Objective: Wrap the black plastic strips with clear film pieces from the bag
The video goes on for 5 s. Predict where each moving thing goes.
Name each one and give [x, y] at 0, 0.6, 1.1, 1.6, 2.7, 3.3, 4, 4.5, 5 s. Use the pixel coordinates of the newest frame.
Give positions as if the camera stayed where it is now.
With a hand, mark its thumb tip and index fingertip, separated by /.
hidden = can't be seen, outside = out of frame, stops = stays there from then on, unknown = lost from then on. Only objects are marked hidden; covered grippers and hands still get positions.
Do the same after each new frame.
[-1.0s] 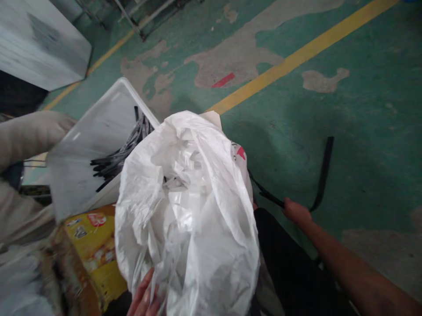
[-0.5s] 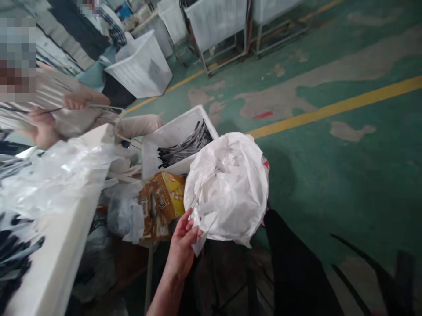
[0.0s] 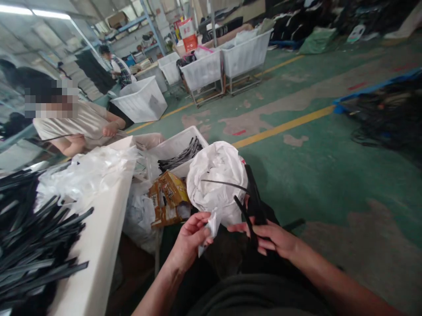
bundle of black plastic strips: [258, 224] [253, 224] [307, 195] [290, 211] [247, 164] [247, 159] [264, 276] [245, 301] [242, 257]
clear film sleeve: [208, 232] [219, 265] hidden hidden [230, 255] [221, 242] [202, 237] [197, 244] [201, 243]
single black plastic strip: hidden hidden hidden hidden hidden hidden hidden [201, 272] [214, 252]
left hand: [209, 230]/[208, 218] [219, 278]/[225, 270] unknown
right hand: [253, 231]/[246, 236] [229, 241]/[229, 240] [250, 217]/[242, 208] [242, 238]/[236, 226] [226, 161]/[227, 166] [231, 154]/[231, 157] [248, 289]/[272, 305] outside/[234, 314] [223, 263]/[232, 262]

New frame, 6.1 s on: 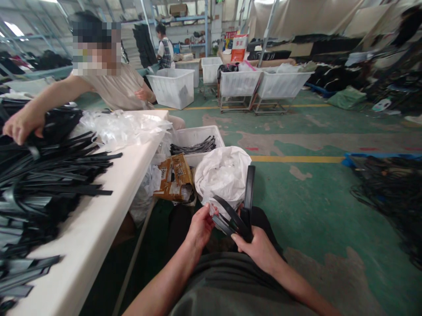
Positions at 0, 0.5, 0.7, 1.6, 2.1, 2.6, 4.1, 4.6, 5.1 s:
bundle of black plastic strips: [244, 231] [242, 223] [257, 230] [268, 239] [269, 238] [261, 230] [275, 224] hidden hidden
clear film sleeve: [214, 211] [223, 219] [212, 217] [209, 226] [214, 226] [221, 224] [237, 218] [240, 213] hidden
single black plastic strip: [224, 225] [229, 223] [227, 230] [233, 239] [239, 238] [234, 232] [243, 222] [242, 213] hidden
left hand: [210, 203]/[213, 207] [224, 215]/[222, 219] [215, 217]/[214, 221] [222, 229]/[219, 235] [230, 229]/[225, 234] [231, 227]/[227, 231] [212, 196]/[214, 195] [182, 191]/[182, 194] unknown
right hand: [233, 234]/[239, 243] [231, 225]/[234, 231] [243, 239]/[245, 245] [257, 246]/[262, 253] [253, 240]/[258, 249] [250, 236]/[252, 244] [260, 228]/[262, 234] unknown

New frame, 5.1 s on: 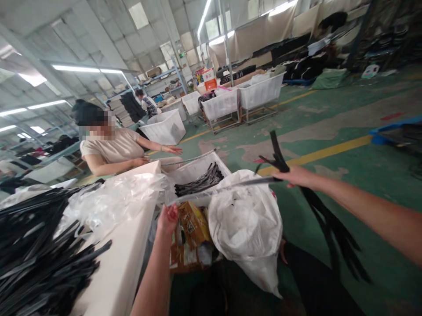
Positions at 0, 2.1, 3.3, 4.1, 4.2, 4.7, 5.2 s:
clear film sleeve: hidden [230, 240] outside [255, 303] [243, 296] outside outside

